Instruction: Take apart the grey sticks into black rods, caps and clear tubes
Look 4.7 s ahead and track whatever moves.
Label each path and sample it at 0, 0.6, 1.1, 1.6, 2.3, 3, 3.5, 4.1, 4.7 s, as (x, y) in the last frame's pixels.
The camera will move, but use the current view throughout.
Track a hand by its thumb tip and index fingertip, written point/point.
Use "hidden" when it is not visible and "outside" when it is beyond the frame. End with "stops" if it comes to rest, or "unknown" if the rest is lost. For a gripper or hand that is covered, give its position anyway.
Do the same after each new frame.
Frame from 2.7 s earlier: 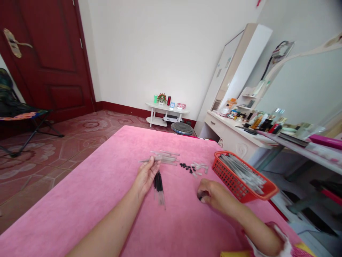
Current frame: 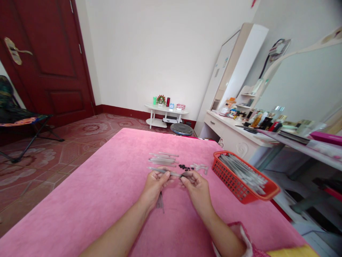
grey pen tube: (170, 173) (169, 174) (169, 174) (169, 174) (164, 174) (173, 173) (176, 175) (181, 176) (175, 181)
left hand: (171, 173)/(170, 171) (171, 173)/(171, 172) (171, 173)/(170, 172) (171, 174)/(171, 173) (166, 169)/(170, 164) (172, 176)/(176, 172) (174, 178)/(179, 175) (175, 178)/(178, 184) (175, 184)/(179, 186)
right hand: (183, 177)/(183, 177) (184, 177)/(183, 183) (184, 176)/(182, 185) (184, 177)/(183, 186) (199, 174)/(197, 173) (195, 172)/(192, 165) (198, 169)/(196, 167) (192, 174)/(189, 171) (191, 175)/(191, 184)

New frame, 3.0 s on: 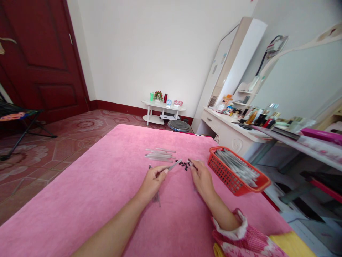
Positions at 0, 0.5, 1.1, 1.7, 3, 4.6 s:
grey pen tube: (170, 168) (173, 170) (178, 171) (171, 175) (238, 172) hidden
left hand: (168, 171)/(173, 167) (171, 173)/(175, 170) (171, 172)/(175, 178) (172, 179)/(176, 181) (158, 168)/(161, 164) (159, 170)/(161, 168)
right hand: (191, 167)/(189, 160) (194, 163)/(192, 162) (188, 169)/(185, 165) (187, 170)/(187, 178) (245, 172)/(243, 174) unknown

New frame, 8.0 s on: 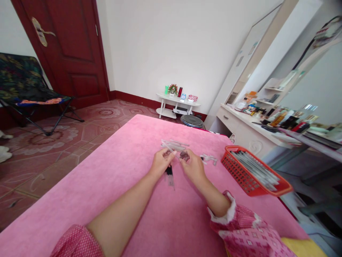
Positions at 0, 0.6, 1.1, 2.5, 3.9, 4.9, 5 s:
clear pen tube: (170, 149) (161, 148) (156, 146) (175, 155) (177, 156) (174, 153) (174, 154)
black ink rod: hidden hidden (176, 165) (184, 161) hidden hidden hidden
small black cap: hidden hidden hidden hidden (196, 170) (192, 163) (191, 162)
left hand: (176, 153)/(177, 153) (166, 147)/(168, 149) (159, 144)/(161, 147) (177, 154)/(177, 156) (178, 155)/(179, 156) (176, 153)/(175, 154) (176, 153)/(176, 153)
right hand: (182, 159)/(180, 156) (173, 186)/(177, 186) (184, 181)/(183, 185) (193, 170)/(193, 173) (196, 173)/(194, 171) (193, 165)/(193, 163) (191, 166)/(191, 164)

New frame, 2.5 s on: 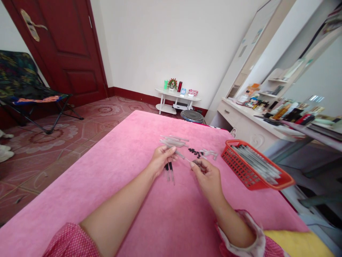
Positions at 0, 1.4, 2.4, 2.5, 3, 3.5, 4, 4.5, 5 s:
small black cap: hidden (195, 165) (192, 157) (189, 157) (189, 157) (190, 159) (189, 157) hidden hidden
right hand: (192, 165)/(192, 167) (196, 168)/(193, 166) (193, 160)/(192, 158) (190, 160)/(190, 159) (191, 160)/(190, 158) (193, 157)/(191, 164) (191, 158)/(191, 163) (192, 156)/(190, 165) (192, 156)/(190, 166)

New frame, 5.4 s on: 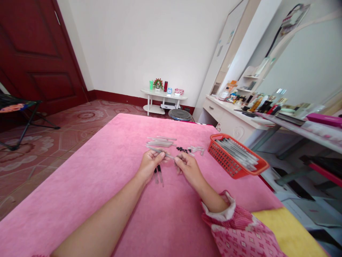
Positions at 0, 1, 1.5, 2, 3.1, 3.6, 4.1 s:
clear pen tube: (164, 153) (161, 153) (168, 154) (174, 156) (173, 163) (175, 168) (241, 148)
clear pen cap: hidden (182, 165) (189, 150) (187, 152) hidden hidden hidden
left hand: (166, 154)/(166, 152) (162, 150)/(164, 148) (168, 156)/(170, 155) (170, 158)/(172, 160) (172, 166)/(174, 165) (175, 170)/(177, 167) (184, 166)/(189, 164)
right hand: (175, 158)/(176, 164) (180, 166)/(182, 164) (191, 150)/(188, 151) (190, 150)/(187, 153) (182, 160)/(186, 165) (183, 170)/(185, 171) (246, 148)/(248, 152)

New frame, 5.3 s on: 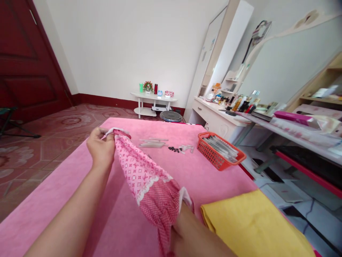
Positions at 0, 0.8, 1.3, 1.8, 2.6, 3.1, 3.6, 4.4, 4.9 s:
clear pen tube: hidden hidden hidden hidden (150, 145) (140, 146) (138, 146) (135, 147) (133, 147)
black ink rod: hidden hidden hidden hidden hidden hidden hidden (152, 166) (156, 153)
left hand: (118, 133)/(116, 133) (175, 157)/(175, 154) (148, 145)/(148, 143) (137, 147)/(138, 144) (145, 149)/(146, 147) (148, 146)/(150, 146) (144, 145)/(146, 147) (140, 144)/(141, 146) (137, 144)/(138, 145)

